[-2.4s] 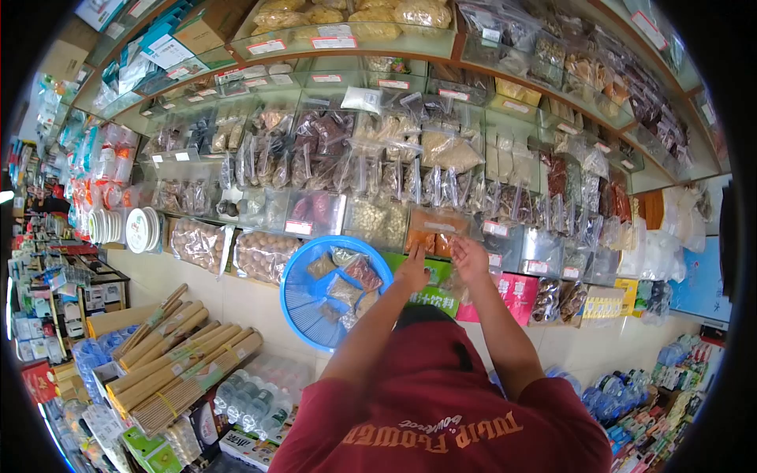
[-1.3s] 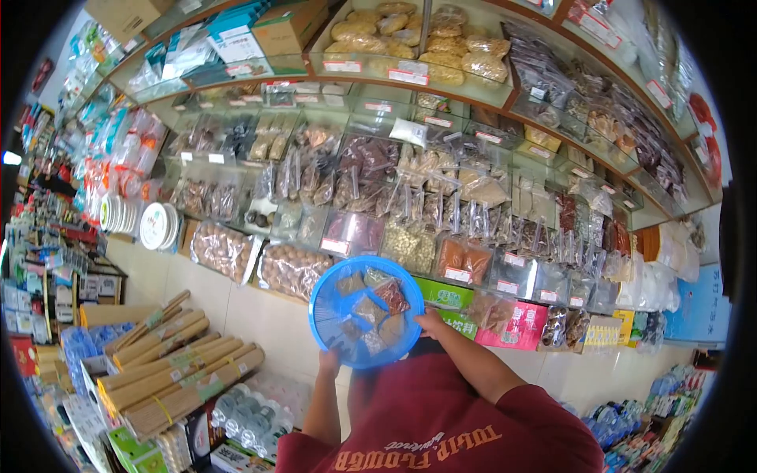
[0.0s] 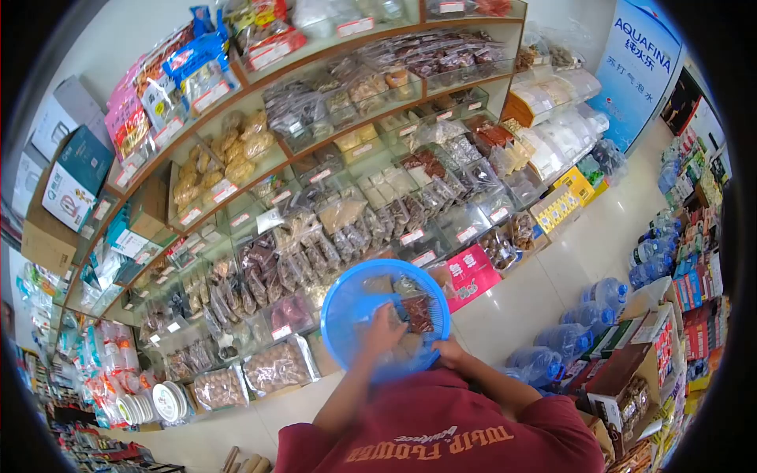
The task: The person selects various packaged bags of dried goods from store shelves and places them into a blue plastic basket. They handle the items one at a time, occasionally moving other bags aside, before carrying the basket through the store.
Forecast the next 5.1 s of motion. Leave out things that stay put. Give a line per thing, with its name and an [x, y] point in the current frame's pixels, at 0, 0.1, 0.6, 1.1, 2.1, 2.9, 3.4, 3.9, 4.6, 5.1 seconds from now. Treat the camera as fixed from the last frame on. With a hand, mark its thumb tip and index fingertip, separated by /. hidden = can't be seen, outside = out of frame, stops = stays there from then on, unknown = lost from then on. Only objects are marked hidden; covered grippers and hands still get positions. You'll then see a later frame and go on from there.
blue plastic basket: [384, 319] [391, 318] [450, 296] [472, 264] [510, 236] [524, 227] [521, 234] [514, 261] [471, 323] [410, 342]
packet of dark red spice: [416, 312] [421, 304] [482, 300] [506, 279] [448, 220] hidden hidden hidden hidden hidden
packet of green dried herbs: [407, 287] [412, 284] [478, 271] [501, 246] [535, 224] [533, 203] [531, 211] [528, 234] [486, 289] [418, 306]
packet of tan seeds: hidden hidden [452, 292] [473, 264] [511, 239] [526, 227] [520, 234] [514, 262] [474, 324] [411, 344]
left hand: [405, 325]/[389, 304] [431, 317]/[409, 293] [488, 307]/[473, 294] [511, 288]/[497, 280] [455, 215]/[452, 211] [475, 380]/[467, 380] [477, 350]/[476, 361] [464, 394]/[457, 395] [452, 428]/[451, 426] [475, 442]/[473, 443]
right hand: [430, 345]/[426, 340] [441, 341]/[437, 338] [490, 330]/[486, 323] [508, 303]/[502, 293] [538, 272]/[533, 264] [564, 240]/[559, 237] [562, 248]/[555, 244] [558, 276]/[551, 271] [524, 328]/[514, 323] [466, 341]/[455, 338]

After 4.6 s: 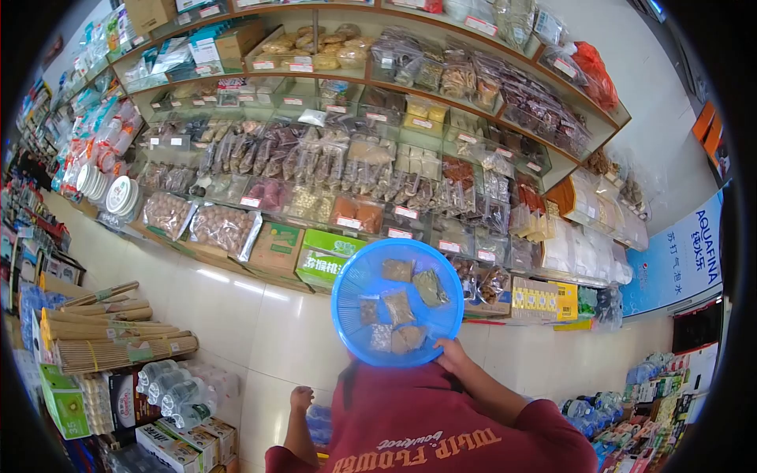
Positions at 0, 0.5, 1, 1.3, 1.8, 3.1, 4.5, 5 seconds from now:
blue plastic basket: [396, 303] [336, 278] [256, 236] [245, 241] [236, 246] [359, 301] [466, 348] [510, 294]
packet of green dried herbs: [429, 287] [364, 256] [282, 210] [264, 211] [255, 235] [333, 295] [437, 268] [452, 239]
packet of tan seeds: [397, 306] [335, 280] [260, 235] [253, 237] hidden hidden [457, 344] [496, 291]
left hand: [310, 391]/[310, 389] [317, 423]/[315, 424] [225, 348]/[225, 347] [225, 277]/[222, 267] [250, 241]/[253, 217] [324, 308]/[333, 295] [437, 273]/[439, 271] [456, 248]/[452, 245]
right hand: [435, 344]/[430, 335] [380, 314]/[374, 304] [300, 260]/[298, 255] [288, 254]/[287, 255] [276, 260]/[278, 263] [353, 348]/[354, 346] [438, 384]/[442, 378] [506, 341]/[498, 334]

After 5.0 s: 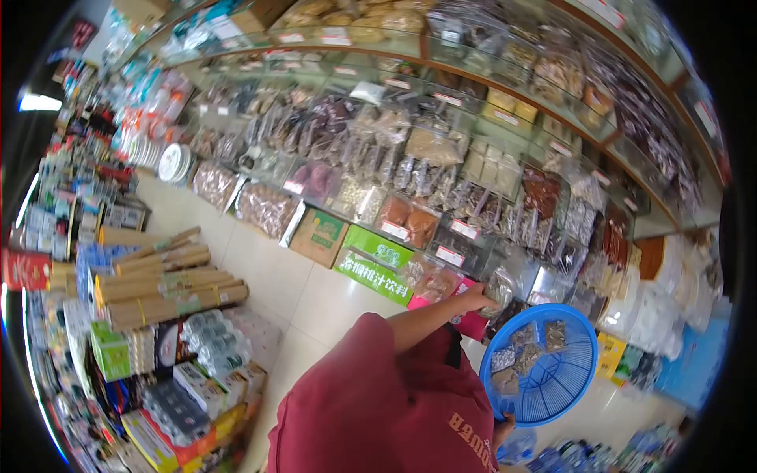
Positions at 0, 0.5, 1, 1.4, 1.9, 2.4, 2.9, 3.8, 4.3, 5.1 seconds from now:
blue plastic basket: [538, 365] [564, 323] [584, 345] [596, 357] [584, 354] [576, 361] [569, 372] [568, 374] [566, 373] [577, 358]
packet of green dried herbs: [499, 290] [498, 281] [498, 282] [504, 290] [492, 293] [504, 263] [498, 261] hidden hidden hidden
packet of tan seeds: [526, 356] [550, 321] [573, 343] [586, 354] [574, 351] [565, 357] [559, 367] [558, 367] [556, 367] [569, 354]
clear bin lid with price label: [509, 271] [509, 271] [509, 271] [509, 271] [509, 271] [524, 274] [521, 265] [515, 266] [516, 268] [544, 292]
left hand: [498, 306]/[498, 295] [504, 294]/[500, 289] [504, 292]/[498, 286] [510, 293]/[502, 288] [495, 294]/[492, 288] [505, 274]/[516, 254] [509, 267]/[498, 248] [501, 278]/[496, 275] [506, 278]/[504, 271] [516, 336]/[510, 333]
right hand: [504, 415]/[505, 400] [552, 384]/[550, 363] [570, 398]/[568, 378] [576, 408]/[578, 388] [564, 406]/[564, 387] [552, 410]/[554, 394] [539, 417]/[539, 402] [538, 417]/[537, 402] [538, 418]/[536, 403] [556, 406]/[558, 394]

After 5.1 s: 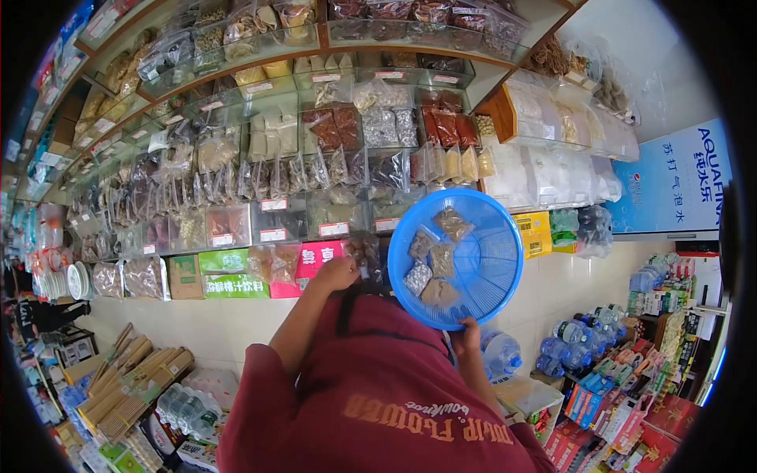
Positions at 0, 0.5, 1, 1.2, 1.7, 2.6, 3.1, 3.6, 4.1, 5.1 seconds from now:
blue plastic basket: [455, 259] [405, 250] [390, 261] [383, 262] [337, 269] [251, 261] [221, 259] [175, 257] [179, 253] [133, 275]
packet of tan seeds: [441, 260] [402, 257] [375, 272] [367, 278] [283, 318] [226, 353] [211, 347] [164, 318] [165, 341] hidden
left hand: [359, 273]/[353, 273] [399, 269]/[405, 260] [383, 275]/[382, 266] [375, 277]/[375, 271] [296, 322]/[276, 308] [230, 352]/[229, 347] [209, 339]/[211, 337] [165, 315]/[167, 315] [164, 336]/[166, 343] [161, 369]/[164, 374]
right hand: [461, 320]/[458, 306] [445, 303]/[441, 288] [437, 306]/[429, 290] [434, 305]/[426, 288] [389, 306]/[381, 287] [287, 303]/[287, 289] [250, 290]/[251, 280] [196, 283]/[199, 277] [199, 279]/[201, 272] [147, 307]/[150, 299]

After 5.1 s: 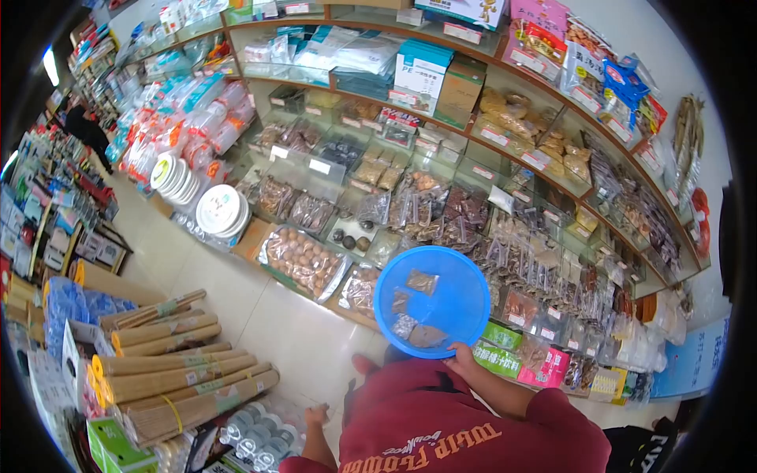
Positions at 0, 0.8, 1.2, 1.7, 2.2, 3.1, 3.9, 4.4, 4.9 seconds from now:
blue plastic basket: [432, 302] [376, 273] [369, 270] [369, 282] [379, 343] [438, 410] [506, 378] [520, 359] [535, 355]
packet of tan seeds: hidden hidden hidden hidden hidden hidden [465, 317] [509, 244] [512, 225]
left hand: [328, 404]/[314, 408] [305, 382]/[296, 375] [278, 333]/[266, 329] [252, 331]/[255, 324] [263, 327]/[274, 319] [318, 354]/[321, 345] [466, 320]/[467, 301] [508, 248]/[504, 240] [511, 237]/[510, 226]
right hand: [449, 348]/[444, 338] [399, 312]/[399, 306] [393, 308]/[395, 304] [363, 329]/[364, 328] [354, 388]/[355, 385] [403, 440]/[404, 436] [473, 419]/[477, 411] [499, 400]/[499, 390] [520, 393]/[520, 388]

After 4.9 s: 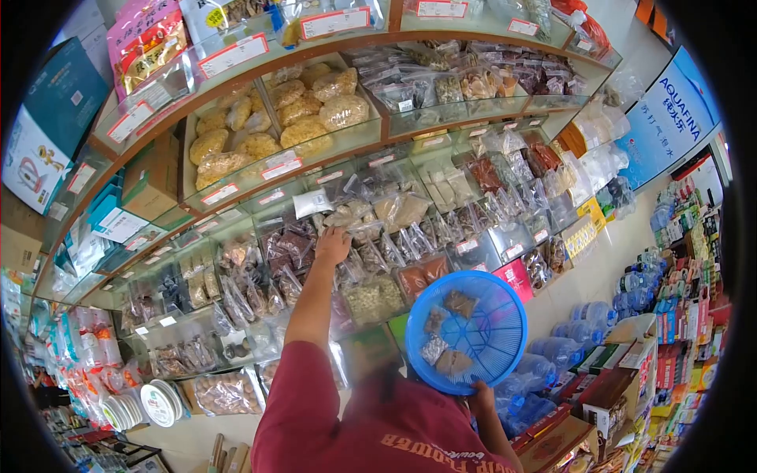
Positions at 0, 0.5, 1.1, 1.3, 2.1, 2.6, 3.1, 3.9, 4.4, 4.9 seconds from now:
blue plastic basket: [466, 332] [478, 329] [461, 332] [462, 328] [471, 316] [484, 309] [484, 310] [484, 306] [475, 309] [450, 320]
left hand: [347, 239]/[339, 225] [357, 231]/[348, 226] [407, 356]/[411, 345] [388, 355]/[388, 347] [421, 353]/[418, 351] [396, 374]/[397, 374] [392, 391]/[386, 391] [381, 421]/[374, 414] [395, 370]/[393, 368] [463, 358]/[466, 334]
right hand: [474, 384]/[472, 376] [482, 381]/[479, 374] [475, 375]/[470, 374] [475, 371]/[468, 370] [495, 354]/[490, 346] [501, 347]/[497, 343] [500, 348]/[497, 348] [500, 347]/[497, 344] [503, 347]/[499, 342] [491, 355]/[484, 345]

